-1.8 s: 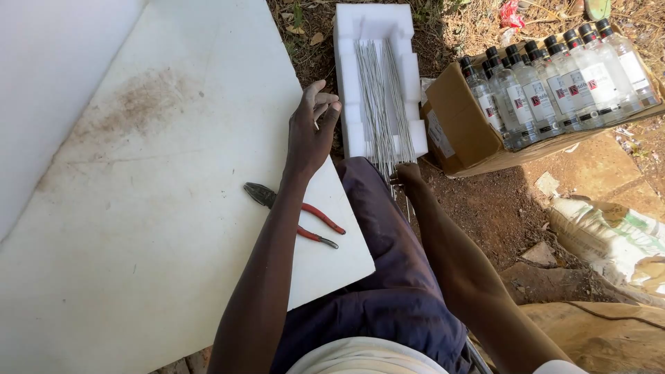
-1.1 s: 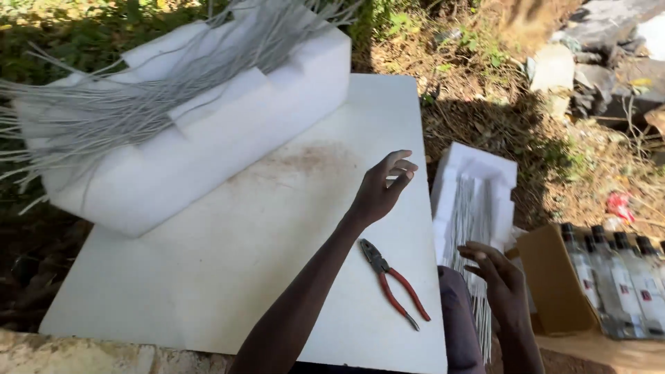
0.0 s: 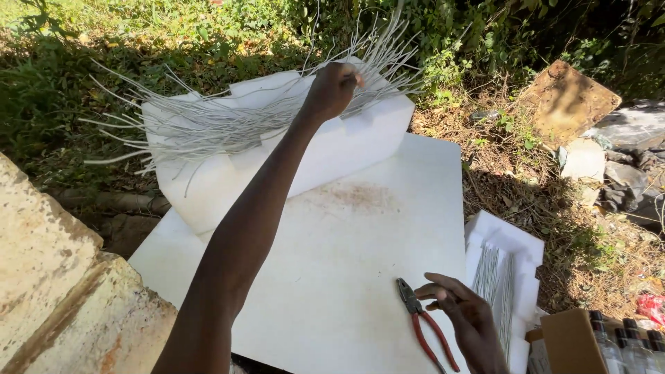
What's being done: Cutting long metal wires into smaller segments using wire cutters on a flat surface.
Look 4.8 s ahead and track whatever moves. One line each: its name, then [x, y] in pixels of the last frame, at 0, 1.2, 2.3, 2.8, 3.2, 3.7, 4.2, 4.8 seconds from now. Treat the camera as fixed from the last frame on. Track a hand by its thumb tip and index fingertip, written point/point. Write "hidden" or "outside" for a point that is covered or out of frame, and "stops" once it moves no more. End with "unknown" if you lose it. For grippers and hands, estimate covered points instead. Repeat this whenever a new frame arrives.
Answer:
long grey metal wire: [306, 91] [414, 198] [548, 229] [527, 212] [529, 230] [529, 221] [498, 232] [481, 249]
left hand: [357, 75]/[363, 88] [468, 204]/[457, 211] [443, 248]/[413, 261] [471, 243]/[462, 263] [456, 273]/[454, 300] [444, 279]/[440, 307] [440, 294]/[439, 325] [448, 299]/[465, 311]
right hand: [438, 290]/[423, 278] [537, 235]/[506, 233] outside [543, 198]/[509, 182] [585, 197]/[553, 196] [566, 197]/[534, 207] [532, 189]/[517, 182] [515, 198]/[495, 191]

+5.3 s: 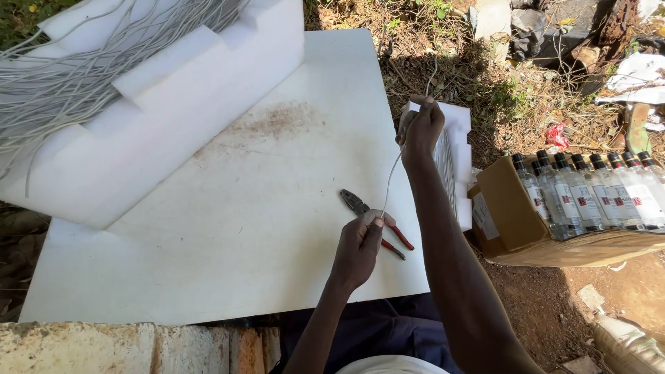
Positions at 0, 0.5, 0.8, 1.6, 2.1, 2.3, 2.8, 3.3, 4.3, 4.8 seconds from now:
long grey metal wire: [401, 153] [419, 146] [421, 147] [418, 161] [413, 163] [415, 164] [420, 164] [426, 162] [423, 150] [420, 156]
left hand: [377, 223]/[394, 229] [389, 231]/[405, 240] [397, 229]/[411, 246] [394, 250]/[405, 263] [369, 263]/[384, 272] [369, 267]/[384, 279] [379, 270]/[393, 285] [377, 274]/[388, 294] [393, 209]/[412, 226] [396, 213]/[407, 236]
right hand: [433, 99]/[409, 98] [457, 75]/[433, 78] [457, 85]/[438, 88] [465, 63]/[447, 69] [467, 74]/[457, 62] [485, 40]/[465, 47] [476, 37]/[471, 54] [498, 20]/[480, 31] [430, 126]/[412, 120] [430, 134]/[413, 128]

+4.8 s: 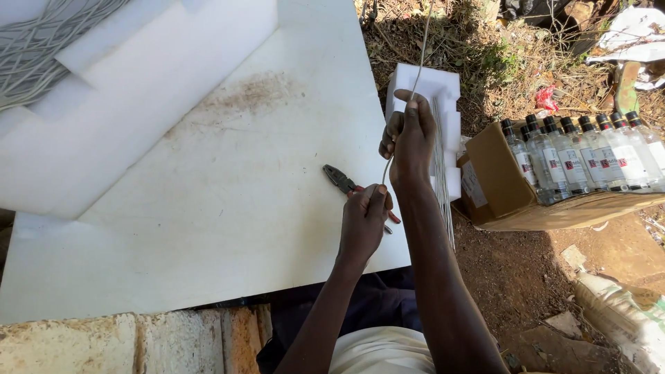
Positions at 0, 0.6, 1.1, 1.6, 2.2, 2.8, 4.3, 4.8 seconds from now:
long grey metal wire: [403, 127] [407, 117] [411, 120] [407, 124] [417, 130] [411, 132] [412, 128] [404, 129]
left hand: [380, 188]/[391, 211] [381, 189]/[389, 211] [385, 183]/[397, 199] [386, 187]/[401, 202] [391, 201]/[404, 215] [381, 197]/[395, 213] [390, 192]/[389, 201] [371, 168]/[374, 165]
right hand: [414, 102]/[395, 96] [418, 93]/[402, 87] [418, 103]/[404, 102] [417, 96]/[397, 100] [435, 93]/[412, 97] [433, 100]/[407, 104] [420, 102]/[399, 137] [423, 101]/[396, 131]

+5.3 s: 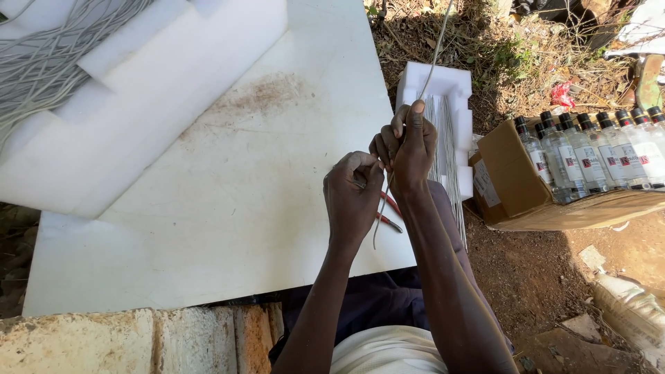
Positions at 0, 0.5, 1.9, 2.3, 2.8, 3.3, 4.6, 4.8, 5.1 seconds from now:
long grey metal wire: [407, 130] [422, 132] [405, 145] [402, 158] [402, 157] [398, 162] [397, 166] [394, 163] [399, 168]
left hand: [378, 163]/[379, 166] [358, 170]/[367, 185] [387, 170]/[390, 178] [385, 196]/[387, 205] [392, 186]/[401, 189] [387, 193]/[400, 202] [385, 201]/[400, 207] [373, 204]/[389, 209] [379, 208]/[395, 216]
right hand: [424, 104]/[398, 138] [447, 102]/[418, 131] [433, 104]/[404, 133] [430, 103]/[408, 104] [434, 92]/[413, 101] [444, 87]/[420, 105] [453, 91]/[427, 106] [457, 88]/[430, 98] [451, 84]/[429, 101]

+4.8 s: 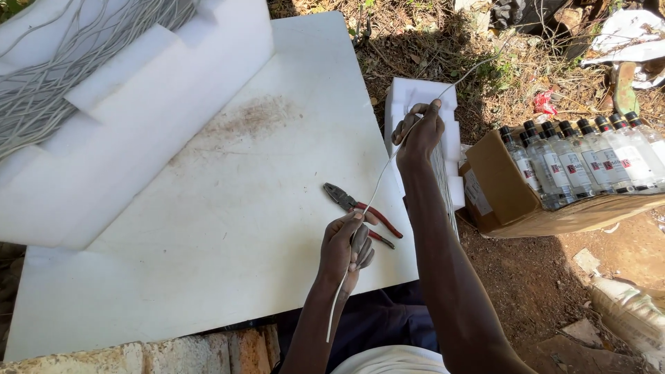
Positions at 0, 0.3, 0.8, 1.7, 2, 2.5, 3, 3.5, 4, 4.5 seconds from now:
long grey metal wire: [381, 177] [386, 182] [379, 179] [389, 182] [389, 180] [401, 181] [406, 180] [364, 173] [293, 174] [234, 222]
left hand: [362, 218]/[379, 223] [368, 222]/[385, 229] [359, 222]/[375, 228] [370, 226]/[384, 234] [351, 233]/[360, 244] [353, 238]/[360, 251] [349, 237]/[356, 251] [272, 217]/[312, 218] [236, 208]/[249, 203] [320, 180]/[323, 178]
right hand: [439, 101]/[413, 112] [432, 98]/[412, 115] [412, 98]/[398, 116] [450, 96]/[432, 105] [458, 80]/[437, 92] [470, 73]/[459, 91] [465, 55]/[456, 88] [479, 79]/[466, 85] [403, 113]/[382, 124] [341, 145]/[327, 159]

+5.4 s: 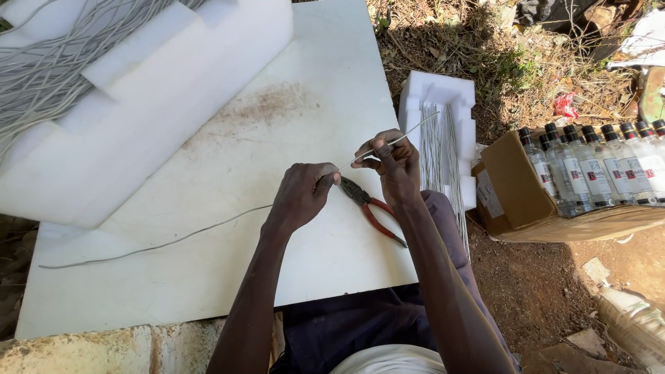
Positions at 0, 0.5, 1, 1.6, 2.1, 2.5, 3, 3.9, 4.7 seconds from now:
red-handled pliers: [371, 206] [371, 206] [371, 206] [371, 206] [371, 206] [371, 206] [375, 207] [401, 199] [390, 164]
long grey metal wire: [255, 210] [247, 212] [242, 218] [243, 217] [232, 224] [197, 225] [197, 233] [191, 221] [192, 221]
left hand: [335, 169]/[335, 188] [329, 173]/[328, 192] [328, 181]/[327, 201] [329, 181]/[327, 198] [333, 182]/[330, 188] [317, 163]/[321, 160] stops
right hand: [376, 139]/[373, 144] [394, 136]/[380, 126] [388, 138]/[383, 137] [388, 138]/[385, 141] [373, 143]/[367, 151] [371, 199]/[382, 181] [381, 229]/[383, 207] [398, 216]/[401, 210] [397, 181]/[386, 150]

